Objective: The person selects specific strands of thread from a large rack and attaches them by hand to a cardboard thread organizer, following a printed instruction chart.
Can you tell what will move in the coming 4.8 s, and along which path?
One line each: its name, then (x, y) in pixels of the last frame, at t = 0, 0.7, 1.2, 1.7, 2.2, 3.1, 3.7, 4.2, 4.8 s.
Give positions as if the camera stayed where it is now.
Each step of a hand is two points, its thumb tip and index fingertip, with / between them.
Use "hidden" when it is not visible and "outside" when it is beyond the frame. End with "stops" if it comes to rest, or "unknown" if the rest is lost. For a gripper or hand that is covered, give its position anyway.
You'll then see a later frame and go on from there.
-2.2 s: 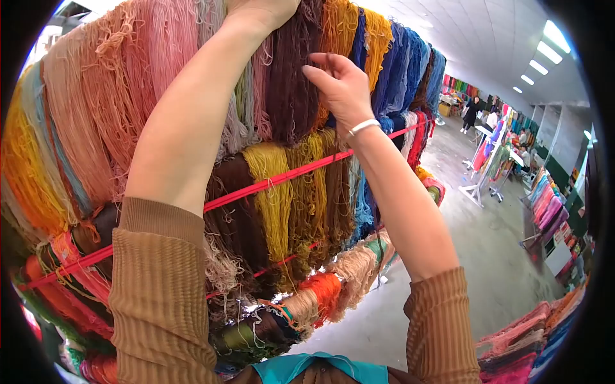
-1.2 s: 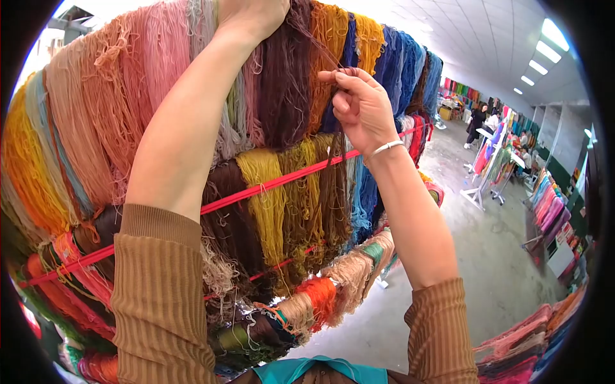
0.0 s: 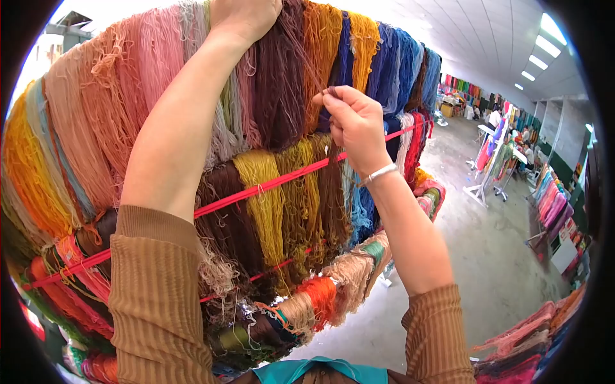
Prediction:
dark brown thread strands: (325, 92) (348, 240) (324, 242) (312, 238) (411, 239) (418, 220) (429, 213) (453, 354) (476, 341)
left hand: outside/(265, 3) outside/(265, 4) outside/(275, 5) (267, 0)/(260, 6) outside/(266, 0) (278, 0)/(275, 0) (352, 79)/(351, 78) (316, 11)/(308, 11) (442, 212)/(452, 208)
right hand: (328, 95)/(316, 99) (384, 289)/(383, 292) (363, 319)/(364, 319) (335, 330)/(334, 327) (451, 274)/(447, 279) (459, 324)/(455, 323) (464, 323)/(460, 325) (493, 347)/(491, 348) (490, 335)/(489, 336)

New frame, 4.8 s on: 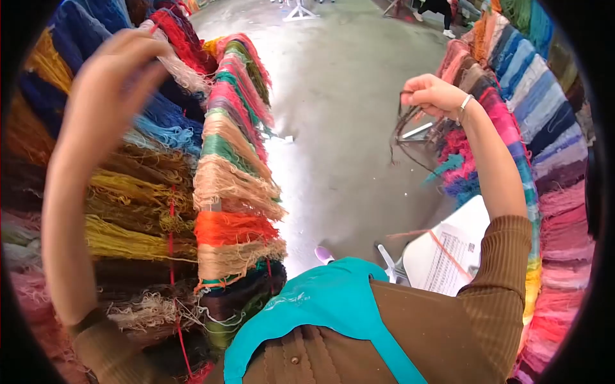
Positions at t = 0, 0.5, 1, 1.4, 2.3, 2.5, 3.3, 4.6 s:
dark brown thread strands: (400, 120) (409, 271) (413, 340) (422, 357) (437, 381) (443, 383) (455, 381) (455, 379)
left hand: (147, 68)/(157, 51) (405, 263)/(421, 229) (405, 345)/(404, 337) (428, 350)/(439, 342) (443, 378)/(448, 371) (448, 379)/(453, 373) (453, 383)/(459, 380) (454, 381)/(460, 377)
right hand: (409, 102)/(409, 104) (435, 252)/(418, 263) (439, 337)/(430, 329) (447, 348)/(447, 342) (443, 380)/(442, 379) (451, 382)/(449, 382) (452, 382)/(453, 378) (451, 381)/(452, 378)

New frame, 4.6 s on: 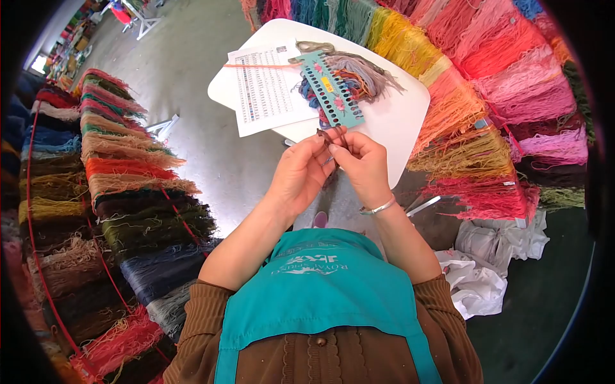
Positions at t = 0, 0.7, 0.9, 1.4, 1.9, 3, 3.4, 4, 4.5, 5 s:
dark brown thread strands: (332, 140) (333, 139) (333, 139) (334, 139) (335, 137) (439, 158) (480, 204) (482, 193) (452, 182) (392, 139)
left hand: (319, 136)/(337, 133) (320, 136)/(336, 132) (324, 137)/(339, 133) (325, 138)/(339, 132) (320, 135)/(336, 130) (378, 175)/(374, 185) (359, 211)/(353, 218) (474, 195)/(475, 188) (457, 192)/(454, 191) (392, 139)/(390, 137)
right hand: (331, 148)/(330, 144) (336, 146)/(335, 144) (336, 146)/(336, 145) (337, 146)/(336, 145) (340, 144)/(339, 140) (512, 139)/(509, 130) (549, 198)/(549, 194) (489, 198)/(489, 198) (456, 186)/(455, 186) (379, 157)/(385, 106)

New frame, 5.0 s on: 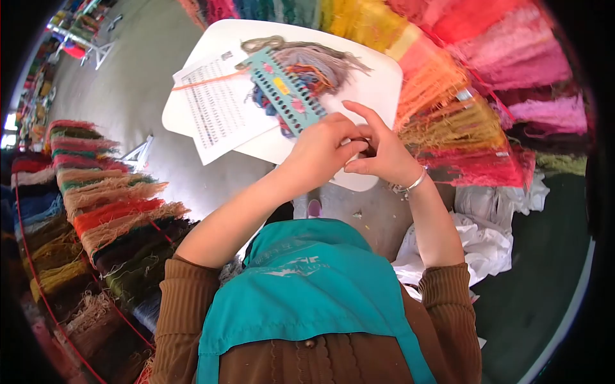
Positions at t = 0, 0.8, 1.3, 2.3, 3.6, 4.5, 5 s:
dark brown thread strands: (359, 146) (239, 73) (245, 69) (241, 64) (243, 66) (159, 106) (199, 94)
left hand: (359, 146)/(358, 142) (239, 76)/(245, 75) (248, 72)/(253, 70) (236, 69)/(241, 69) (244, 71)/(249, 80) (107, 159)/(107, 163) (184, 109)/(182, 105)
right hand: (347, 171)/(346, 107) (256, 61)/(259, 60) (258, 68)/(261, 67) (247, 71)/(260, 67) (245, 68)/(257, 65) (246, 59)/(255, 62) (255, 67)/(250, 62)

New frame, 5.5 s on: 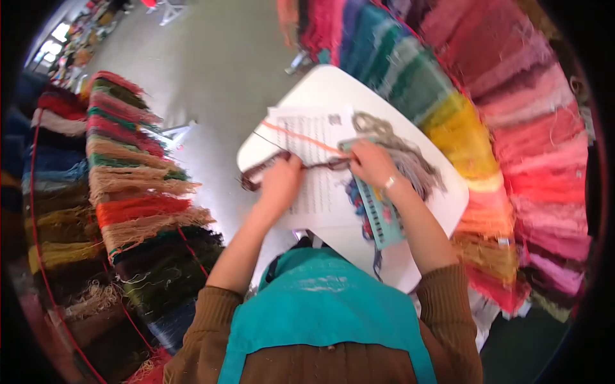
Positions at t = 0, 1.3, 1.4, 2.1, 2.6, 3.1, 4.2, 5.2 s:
dark brown thread strands: (307, 165) (290, 137) (284, 121) (322, 123) stops
teal cardboard thread organizer: (377, 197) (375, 194) (375, 195) (378, 192) (378, 183) stops
left hand: (302, 172)/(296, 167) (212, 113)/(209, 114) (205, 84)/(207, 86) (276, 176)/(281, 158) (278, 169)/(282, 153) (279, 166)/(282, 158) (284, 193)/(292, 186) (285, 196)/(298, 188)
right hand: (356, 162)/(357, 158) (355, 167)/(361, 159) (356, 166)/(362, 158) (366, 179)/(377, 164) (362, 181)/(379, 162) unknown

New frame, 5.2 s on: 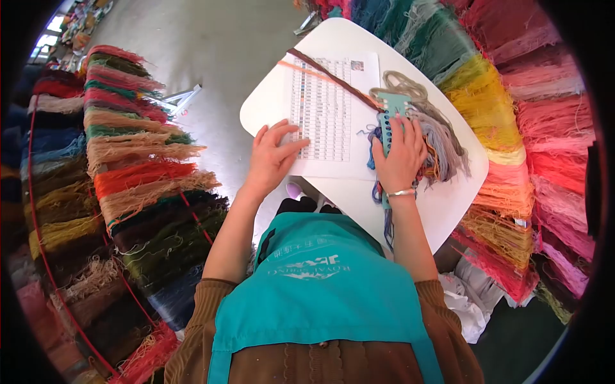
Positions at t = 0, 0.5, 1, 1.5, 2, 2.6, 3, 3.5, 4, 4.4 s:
left hand: (293, 152)/(307, 143) (228, 157)/(232, 136) (41, 190)/(30, 178) (20, 243)/(18, 236) unknown
right hand: (379, 142)/(395, 122) (401, 125)/(411, 112) (160, 136)/(160, 133) (106, 168)/(105, 165) (54, 152)/(55, 151) unknown

